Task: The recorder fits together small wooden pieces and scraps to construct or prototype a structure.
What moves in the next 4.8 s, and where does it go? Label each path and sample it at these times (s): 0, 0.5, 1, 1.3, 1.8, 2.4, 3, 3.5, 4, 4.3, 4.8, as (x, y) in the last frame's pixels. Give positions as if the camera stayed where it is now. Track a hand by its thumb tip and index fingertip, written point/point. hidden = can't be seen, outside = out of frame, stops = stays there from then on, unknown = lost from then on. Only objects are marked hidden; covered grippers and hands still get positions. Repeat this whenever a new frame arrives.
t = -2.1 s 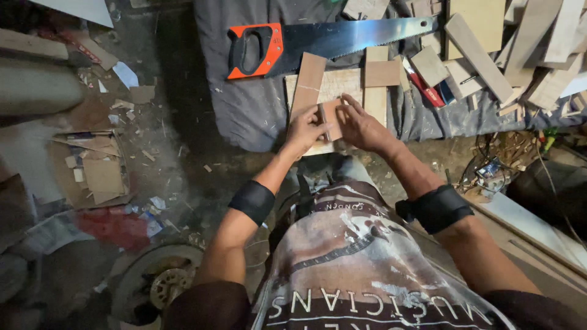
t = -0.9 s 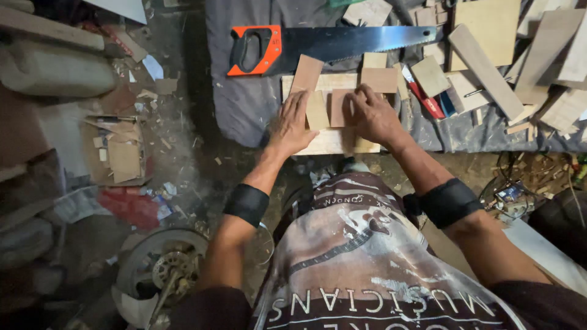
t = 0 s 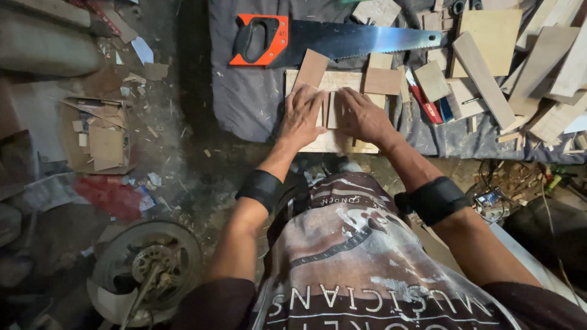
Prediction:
small pinkish-brown plywood rectangle: (382, 82) (382, 82) (382, 82) (382, 82) (382, 82) (382, 82) (382, 82) (382, 82) (382, 82) (382, 62) (321, 99)
left hand: (324, 130)/(324, 92) (324, 130)/(322, 94) (320, 110)/(323, 103) (317, 110)/(316, 111) (317, 104)/(317, 107) (318, 107)/(319, 88) (319, 101)/(321, 89) (325, 106)/(328, 98) (369, 77)/(371, 73) (376, 67)/(382, 57) (328, 107)/(316, 99)
right hand: (341, 131)/(341, 89) (339, 131)/(337, 88) (338, 126)/(336, 88) (338, 130)/(335, 90) (339, 120)/(333, 94) (339, 133)/(338, 88) (339, 127)/(335, 87) (337, 117)/(335, 89) (332, 117)/(332, 92) (335, 125)/(331, 98) (336, 128)/(332, 98)

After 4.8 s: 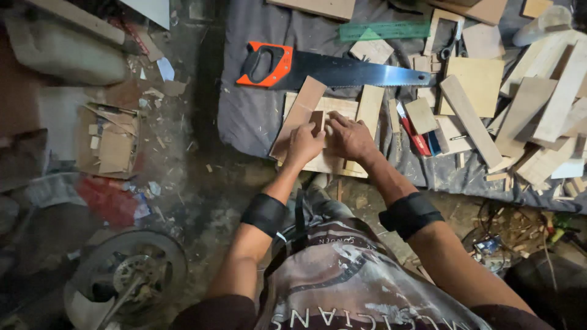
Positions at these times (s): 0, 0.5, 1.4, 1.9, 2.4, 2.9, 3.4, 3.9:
right hand: (329, 150)/(327, 122) (328, 151)/(326, 119) (329, 151)/(326, 109) (318, 142)/(323, 113) (323, 141)/(317, 114) (327, 151)/(327, 103) (330, 151)/(324, 111) (326, 151)/(329, 109)

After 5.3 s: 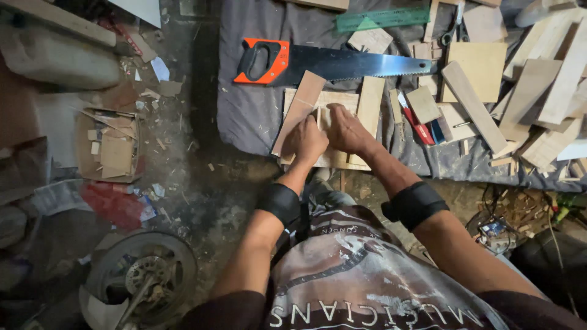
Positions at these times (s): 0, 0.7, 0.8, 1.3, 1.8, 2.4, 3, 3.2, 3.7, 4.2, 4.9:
small reddish plywood square: (329, 125) (340, 126) (340, 126) (339, 127) (338, 127) (338, 127) (339, 129) (338, 128) (341, 130) (334, 128) (332, 128)
left hand: (322, 131)/(316, 122) (322, 135)/(308, 114) (325, 136)/(315, 115) (325, 144)/(328, 127) (325, 142)/(327, 129) (327, 142)/(327, 134) (326, 143)/(325, 141) (327, 139)/(330, 131) (329, 136)/(335, 124) (325, 122)/(322, 113) (324, 131)/(317, 125)
right hand: (329, 129)/(330, 106) (350, 103)/(343, 96) (351, 99)/(351, 96) (341, 114)/(337, 107) (343, 114)/(336, 106) (339, 108)/(332, 101) (334, 116)/(332, 96) (340, 146)/(339, 112) (336, 146)/(332, 121) stops

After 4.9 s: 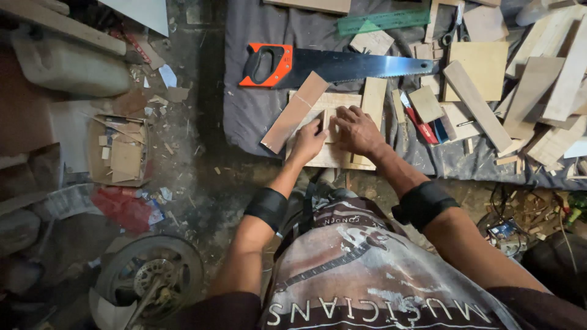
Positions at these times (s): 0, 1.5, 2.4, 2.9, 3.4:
left hand: (327, 131)/(320, 126) (326, 129)/(323, 125) (322, 133)/(319, 124) (323, 145)/(329, 130) (327, 142)/(326, 137)

